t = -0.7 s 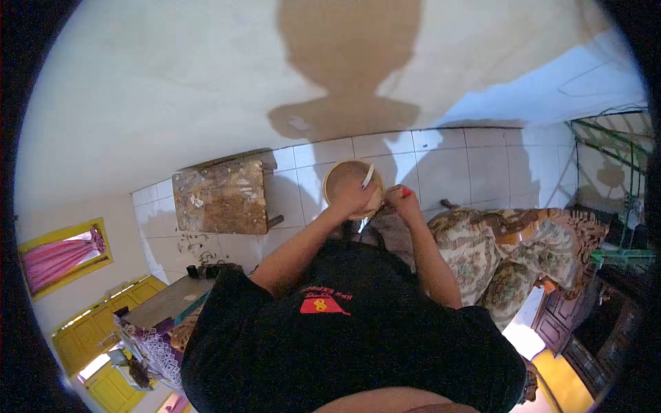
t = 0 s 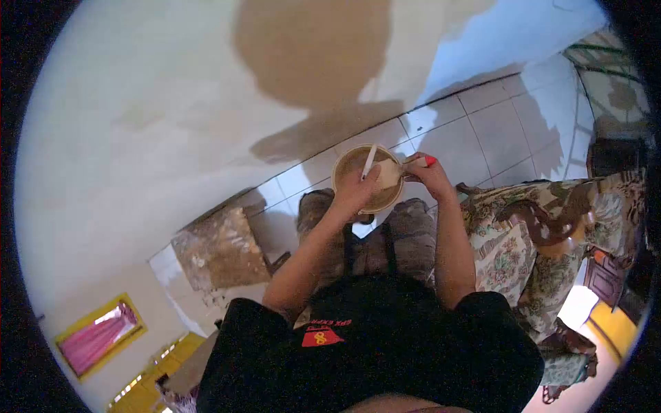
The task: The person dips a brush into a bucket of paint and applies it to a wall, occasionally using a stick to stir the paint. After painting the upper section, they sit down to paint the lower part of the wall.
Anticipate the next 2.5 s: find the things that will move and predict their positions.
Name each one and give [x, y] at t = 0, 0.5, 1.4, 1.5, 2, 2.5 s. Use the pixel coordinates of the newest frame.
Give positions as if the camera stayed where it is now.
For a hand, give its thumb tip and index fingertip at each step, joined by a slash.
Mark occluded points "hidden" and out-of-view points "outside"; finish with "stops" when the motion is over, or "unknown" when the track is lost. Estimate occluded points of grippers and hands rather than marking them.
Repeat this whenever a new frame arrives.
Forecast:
paint bucket with white handle: [368, 179] [377, 149] [396, 147] stops
paintbrush with red-tipped handle: [402, 169] [410, 146] [410, 152] [409, 156] [418, 143] [426, 122]
left hand: [378, 167]/[374, 176] [391, 141]/[392, 146] [401, 149]/[393, 151] [401, 149]/[393, 152] [401, 142]/[392, 146] [400, 146]/[391, 153]
right hand: [408, 165]/[408, 162] [414, 146]/[414, 143] [418, 155]/[419, 153] [418, 159]/[421, 156] [427, 150]/[428, 146] [430, 130]/[432, 127]

